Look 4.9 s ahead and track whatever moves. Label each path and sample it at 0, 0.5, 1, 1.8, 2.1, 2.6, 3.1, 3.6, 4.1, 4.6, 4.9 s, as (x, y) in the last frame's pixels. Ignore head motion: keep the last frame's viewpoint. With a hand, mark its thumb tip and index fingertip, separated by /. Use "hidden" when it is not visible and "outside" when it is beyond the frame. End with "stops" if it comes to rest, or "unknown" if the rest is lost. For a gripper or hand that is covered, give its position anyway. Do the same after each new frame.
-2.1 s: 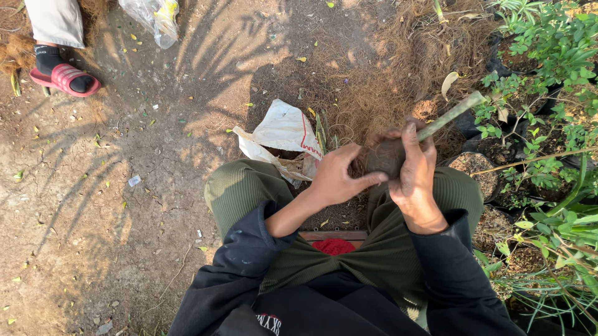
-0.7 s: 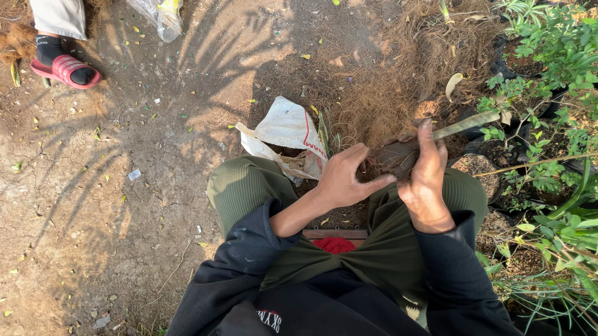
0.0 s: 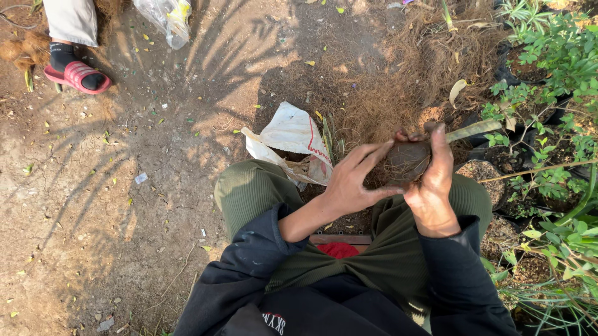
soil root ball with green stem: (407, 161) (400, 157) (395, 159) (400, 166) (405, 163) (398, 168) (398, 169) (400, 169) (406, 163) (396, 165) (401, 166)
left hand: (400, 194)/(389, 140) (396, 183)/(384, 139) (392, 191)/(385, 141) (390, 190)/(389, 150) (389, 194)/(387, 150) (383, 190)/(385, 173) (391, 192)/(388, 170) (394, 194)/(389, 166) (396, 197)/(395, 162) (388, 175)/(389, 152) (384, 180)/(393, 159)
right hand: (445, 129)/(427, 126) (433, 127)/(412, 124) (415, 139)/(409, 120) (408, 150)/(407, 116) (424, 138)/(406, 115) (410, 149)/(401, 119) (410, 146)/(396, 116) (409, 140)/(400, 126) (418, 133)/(409, 121) (404, 142)/(401, 125) (407, 138)/(394, 126)

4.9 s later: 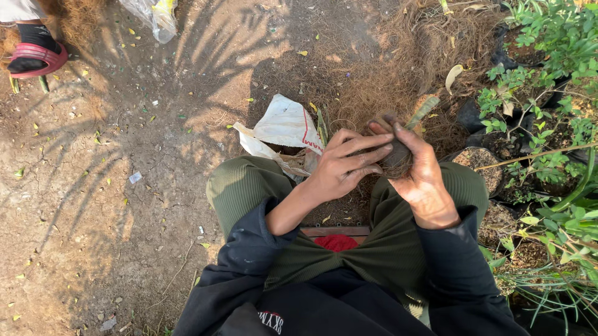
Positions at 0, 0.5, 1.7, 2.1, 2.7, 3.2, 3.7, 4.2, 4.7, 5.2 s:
left hand: (378, 172)/(388, 150) (385, 175)/(390, 152) (387, 181)/(390, 153) (388, 177)/(387, 150) (378, 179)/(389, 162) (386, 186)/(384, 157) (384, 177)/(375, 153) (381, 166)/(375, 158) (387, 173)/(376, 154) (384, 171)/(375, 149)
right hand: (402, 127)/(388, 115) (400, 127)/(393, 117) (406, 123)/(398, 118) (411, 121)/(406, 122) (405, 130)/(400, 125) (407, 121)/(397, 127) (416, 140)/(414, 119) (406, 132)/(407, 124) (413, 127)/(410, 122) (405, 132)/(406, 125)

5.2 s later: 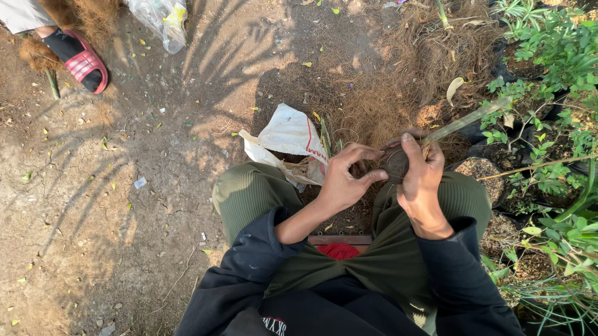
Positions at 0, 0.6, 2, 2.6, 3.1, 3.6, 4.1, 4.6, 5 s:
soil root ball with green stem: (397, 162) (400, 160) (401, 173) (374, 175) (368, 171) (371, 157) (351, 167) stops
left hand: (387, 177)/(378, 155) (389, 180)/(380, 151) (386, 186)/(384, 164) (376, 191)/(372, 131) (382, 174)/(384, 159) (336, 146)/(361, 129) (337, 128)/(347, 146) (341, 140)/(362, 131) (343, 140)/(357, 139)
right hand: (407, 139)/(408, 133) (411, 135)/(408, 134) (422, 159)/(409, 149) (387, 174)/(386, 140) (394, 175)/(409, 131) (354, 170)/(379, 143) (334, 182)/(368, 156) (337, 189)/(373, 164) (334, 188)/(366, 159)

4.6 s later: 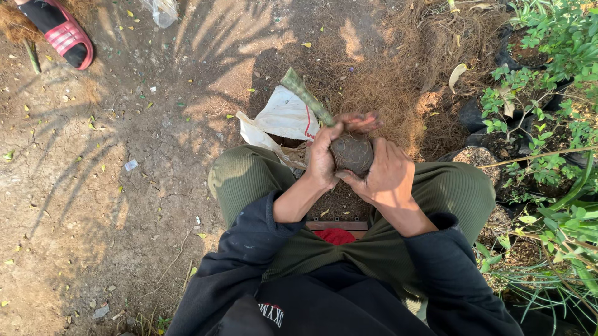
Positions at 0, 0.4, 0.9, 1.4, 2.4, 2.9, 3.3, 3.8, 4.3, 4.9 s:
soil root ball with green stem: (351, 154) (351, 154) (368, 152) (368, 150) (360, 147) (345, 152) (351, 157) (351, 145) (357, 152) (358, 156)
left hand: (340, 126)/(362, 117) (342, 127)/(357, 125) (348, 135)/(375, 109) (350, 131)/(375, 112) (329, 123)/(361, 103) (333, 114)/(339, 132) (347, 118)/(354, 137) (333, 114)/(358, 115) (352, 133)/(368, 118) (349, 160)/(379, 129)
right hand: (335, 177)/(372, 152) (332, 177)/(365, 147) (385, 168)/(363, 152) (404, 153)/(353, 149) (349, 165)/(367, 141) (343, 173)/(374, 141) (333, 186)/(368, 141) (337, 168)/(372, 116) (344, 171)/(373, 142) (350, 174)/(367, 147)

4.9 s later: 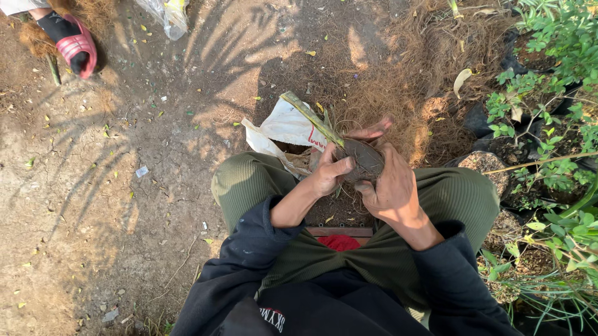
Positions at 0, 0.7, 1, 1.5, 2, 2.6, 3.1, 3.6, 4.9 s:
soil root ball with green stem: (361, 161) (351, 154) (350, 154) (349, 154) (345, 154) (348, 159) (348, 162) (358, 158) (355, 159)
left hand: (352, 163)/(382, 134) (338, 127)/(353, 132) (341, 128)/(344, 128) (329, 125)/(342, 133) (324, 120)/(336, 135) (329, 115)/(335, 141) (328, 124)/(341, 146) (357, 138)/(364, 125) (353, 143)/(359, 113)
right hand: (353, 178)/(370, 152) (342, 175)/(372, 139) (346, 179)/(380, 134) (337, 183)/(364, 140) (337, 180)/(362, 143) (337, 180)/(363, 149) (348, 178)/(357, 149) (358, 169)/(363, 152) (344, 180)/(362, 143)

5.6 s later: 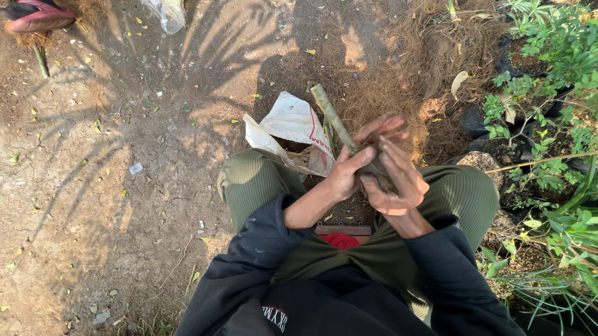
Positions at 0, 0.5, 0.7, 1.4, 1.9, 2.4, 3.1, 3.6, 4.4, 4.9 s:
soil root ball with green stem: (373, 164) (367, 171) (366, 174) (364, 164) (364, 166) (364, 165) (370, 166) (374, 163) (407, 158) (405, 160)
left hand: (371, 154)/(389, 120) (350, 141)/(379, 116) (353, 142)/(382, 122) (349, 133)/(377, 121) (346, 132)/(375, 121) (354, 131)/(380, 120) (365, 137)/(391, 115) (327, 124)/(325, 96) (402, 184)/(406, 137) (393, 182)/(410, 158)
right hand: (365, 174)/(383, 152) (346, 175)/(358, 157) (352, 170)/(355, 163) (341, 172)/(352, 160) (348, 173)/(364, 153) (362, 164)/(369, 151) (444, 164)/(443, 117) (358, 161)/(369, 138) (431, 140)/(419, 133) (421, 142)/(407, 143)

